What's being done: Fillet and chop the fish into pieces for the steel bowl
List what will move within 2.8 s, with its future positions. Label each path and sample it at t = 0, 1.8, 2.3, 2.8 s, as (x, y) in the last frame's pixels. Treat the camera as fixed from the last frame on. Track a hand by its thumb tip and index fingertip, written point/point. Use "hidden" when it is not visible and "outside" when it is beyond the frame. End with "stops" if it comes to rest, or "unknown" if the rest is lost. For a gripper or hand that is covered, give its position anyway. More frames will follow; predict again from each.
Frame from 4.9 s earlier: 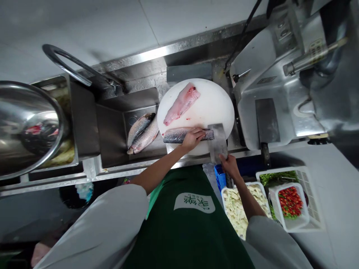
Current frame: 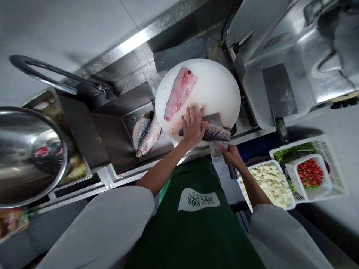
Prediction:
steel cleaver: (216, 139) hidden (203, 140) (202, 147)
left hand: (208, 122)/(202, 108) (200, 123)/(202, 111) (195, 117)/(196, 103) (192, 117)/(196, 105)

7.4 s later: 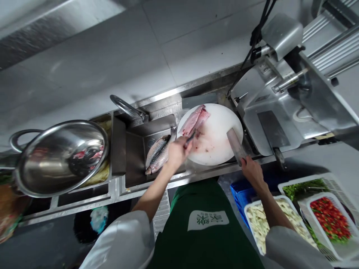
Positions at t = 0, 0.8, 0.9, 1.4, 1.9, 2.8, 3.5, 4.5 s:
steel cleaver: (236, 146) (218, 152) (216, 152) (215, 150) (207, 145) (192, 148) (192, 149) (197, 137)
pink fish backbone strip: (191, 138) (208, 155) (206, 155) (200, 155) (198, 157) (196, 158) (200, 159) (201, 156)
left hand: (193, 143)/(191, 143) (195, 152)/(192, 149) (194, 153)/(191, 152) (186, 155)/(182, 156) (190, 164)/(191, 164) (204, 162)/(204, 160) (206, 157)/(206, 155) (206, 157)/(206, 155)
right hand: (241, 160)/(244, 161) (234, 161)/(235, 161) (233, 160)/(234, 160) (231, 153)/(234, 153) (224, 147)/(225, 145) (205, 148)/(208, 147) (205, 150)/(208, 148) (209, 138)/(210, 138)

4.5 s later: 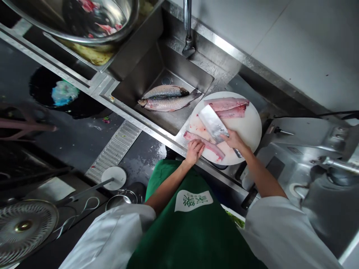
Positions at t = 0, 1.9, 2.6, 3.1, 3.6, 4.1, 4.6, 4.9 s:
steel cleaver: (213, 124) (250, 151) (250, 153) (251, 154) (247, 155) (248, 156) (236, 148) (240, 140)
pink fish backbone strip: (205, 144) (215, 149) (215, 149) (202, 142) (213, 142) (221, 140) (217, 142) (207, 143)
left hand: (203, 147)/(204, 145) (213, 137)/(217, 135) (60, 88)/(52, 93) (193, 142)/(199, 139) (212, 140)/(210, 138) (197, 133)/(192, 128) (193, 140)/(185, 138) (183, 144)/(178, 141)
right hand: (221, 135)/(221, 136) (245, 163)/(244, 164) unknown

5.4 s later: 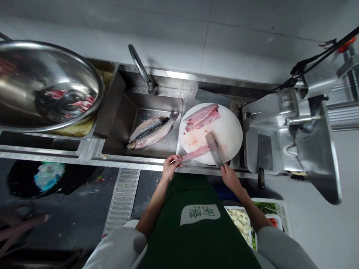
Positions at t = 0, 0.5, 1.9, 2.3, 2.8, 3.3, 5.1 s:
steel cleaver: (215, 150) (215, 142) (212, 142) (206, 139) (193, 145) (190, 143) hidden
pink fish backbone strip: (197, 153) (195, 153) (201, 151) (200, 150) (205, 151) (206, 148) (142, 142)
left hand: (182, 159)/(178, 159) (180, 160)/(176, 159) (194, 153)/(189, 153) (191, 154)/(190, 156) (192, 155)/(190, 156) (191, 155)/(190, 157) (152, 144)/(148, 136)
right hand: (223, 169)/(222, 168) (219, 170)/(219, 168) (218, 165)/(218, 166) (212, 162)/(211, 165) (200, 160)/(199, 167) (197, 160)/(197, 165) unknown

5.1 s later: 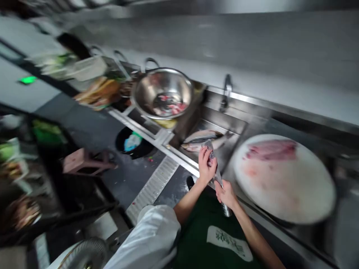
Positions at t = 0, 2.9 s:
skin-on fish fillet: (272, 148) (281, 199)
pink fish backbone strip: (210, 155) (208, 111)
left hand: (213, 158)/(211, 150) (267, 186)/(262, 183)

